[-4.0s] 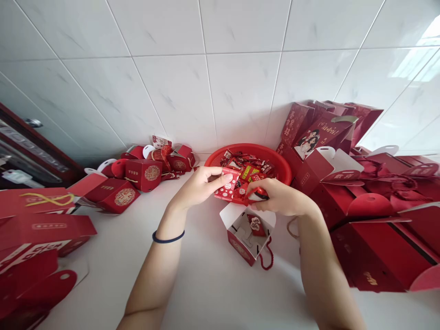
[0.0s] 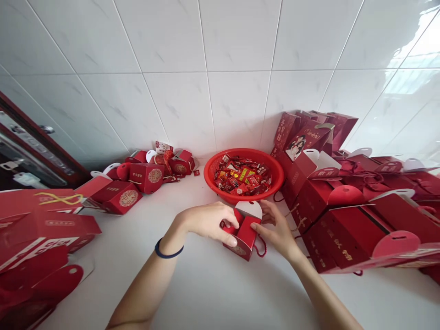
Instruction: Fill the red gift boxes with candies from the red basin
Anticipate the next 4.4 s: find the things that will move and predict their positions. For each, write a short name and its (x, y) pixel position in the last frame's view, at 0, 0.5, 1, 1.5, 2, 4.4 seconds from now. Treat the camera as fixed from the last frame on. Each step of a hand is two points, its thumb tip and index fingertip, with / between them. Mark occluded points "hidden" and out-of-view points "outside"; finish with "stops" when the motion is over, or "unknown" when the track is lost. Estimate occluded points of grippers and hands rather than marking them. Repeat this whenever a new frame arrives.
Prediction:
red gift box with red cord: (243, 233) (240, 235) (240, 237) (238, 236) (241, 236) outside
left hand: (235, 244)/(235, 238) (234, 236)/(229, 222) (243, 229)/(239, 224) (242, 227)/(231, 220) (243, 228)/(228, 224) (338, 305)/(335, 292)
right hand: (252, 222)/(259, 201) (250, 232)/(248, 222) (259, 217)/(260, 223) (251, 228)/(259, 237) (251, 241)/(261, 239) outside

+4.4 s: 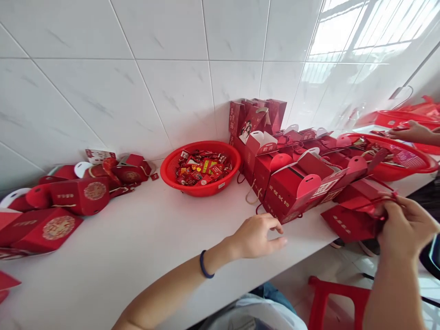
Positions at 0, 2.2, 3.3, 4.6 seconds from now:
red gift box with tan cord: (133, 171) (129, 171) (210, 217) (214, 214)
left hand: (285, 243)/(283, 236) (133, 159)/(131, 160) (190, 225)/(201, 201) (204, 188)/(199, 185)
right hand: (381, 199)/(384, 196) (222, 230)/(215, 229) (211, 213)/(206, 200) (212, 163)/(213, 164)

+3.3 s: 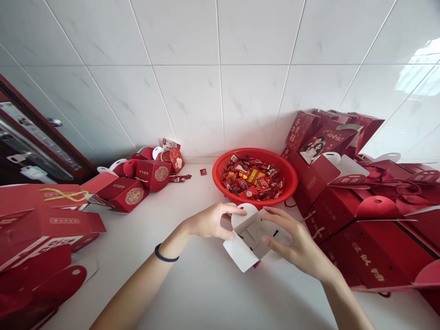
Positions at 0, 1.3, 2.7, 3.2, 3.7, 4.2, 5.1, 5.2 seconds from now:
bunch of red wrapped candies: hidden (265, 183) (285, 170) (287, 170) (283, 170) (279, 167) (290, 169) (290, 169)
left hand: (236, 241)/(249, 215) (250, 199)/(246, 194) (250, 180)/(251, 179) (252, 170)/(259, 169) (261, 155)/(262, 151) (259, 163)/(267, 165) (261, 176)/(262, 177) (265, 180)/(264, 179)
right hand: (263, 238)/(257, 218) (273, 179)/(272, 179) (283, 164)/(284, 163) (285, 162)/(286, 162) (282, 162)/(283, 162) (285, 162)/(286, 160) (300, 161)/(294, 159) (300, 161)/(294, 159)

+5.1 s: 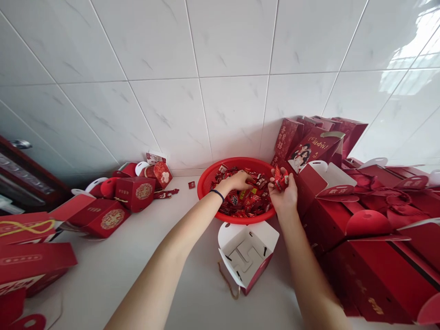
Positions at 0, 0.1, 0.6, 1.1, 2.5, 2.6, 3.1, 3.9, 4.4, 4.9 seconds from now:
left hand: (251, 187)/(252, 188) (255, 191)/(253, 190) (246, 191)/(247, 190) (256, 209)/(261, 204) (254, 204)/(249, 197) (258, 204)/(250, 198) (240, 200)/(244, 198) (239, 189)/(234, 188) (237, 185)/(238, 185) (236, 183)/(236, 184)
right hand: (288, 170)/(282, 169) (288, 171)/(281, 169) (285, 171)/(279, 170) (284, 171)/(278, 170) (281, 171)/(276, 169) (281, 171)/(276, 169) (281, 171)/(276, 168) (280, 170)/(275, 169) (279, 169)/(274, 168) (275, 168)/(270, 167)

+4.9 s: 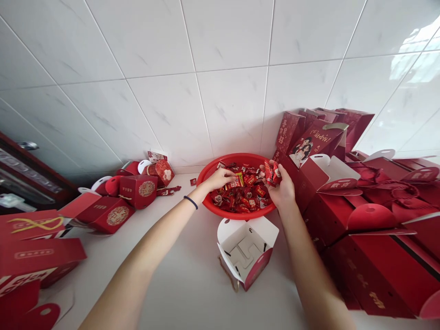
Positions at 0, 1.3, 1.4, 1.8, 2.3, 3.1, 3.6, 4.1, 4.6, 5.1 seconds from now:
bunch of red wrapped candies: (271, 172) (269, 173) (269, 173) (268, 174) (260, 176) (286, 168) (285, 170) (269, 187) (263, 194) (267, 191)
small orange-red candy: hidden hidden hidden hidden hidden hidden (257, 189) (242, 258) stops
left hand: (237, 179)/(237, 180) (215, 189)/(221, 189) (215, 198)/(220, 195) (223, 193)/(222, 192) (238, 175)/(235, 167) (258, 192)/(264, 191) (260, 193)/(255, 193) (239, 232)/(249, 225) (245, 206)/(249, 200) (241, 224)/(251, 222)
right hand: (276, 163)/(271, 161) (274, 163)/(268, 161) (274, 163)/(269, 161) (273, 163)/(268, 161) (260, 163)/(257, 165) (296, 149)/(289, 154) (295, 150)/(289, 157) (263, 176)/(263, 184) (256, 180)/(258, 190) (259, 177)/(261, 186)

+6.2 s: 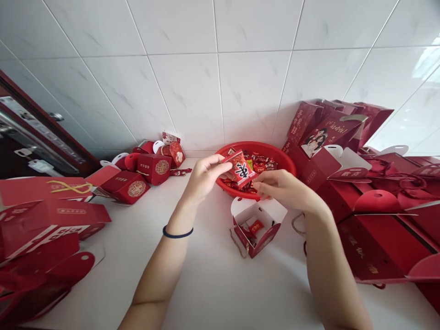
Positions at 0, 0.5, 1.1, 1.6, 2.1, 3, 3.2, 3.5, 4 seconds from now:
bunch of red wrapped candies: (241, 170) (259, 183) (256, 237) (256, 237) (256, 237) (256, 237) (256, 237) (256, 237) hidden
left hand: (235, 164)/(232, 170) (252, 185)/(252, 183) (238, 219)/(237, 213) (232, 234)/(233, 222) (254, 242)/(253, 249) (250, 218)/(257, 220) (232, 232)/(241, 215) (231, 223)/(241, 210) (237, 221)/(236, 195)
right hand: (251, 188)/(251, 192) (259, 181)/(260, 177) (259, 202)/(257, 202) (278, 241)/(275, 213) (278, 251)/(271, 218) (275, 251)/(272, 218) (274, 258)/(269, 223) (273, 263)/(266, 225) (269, 262)/(261, 225)

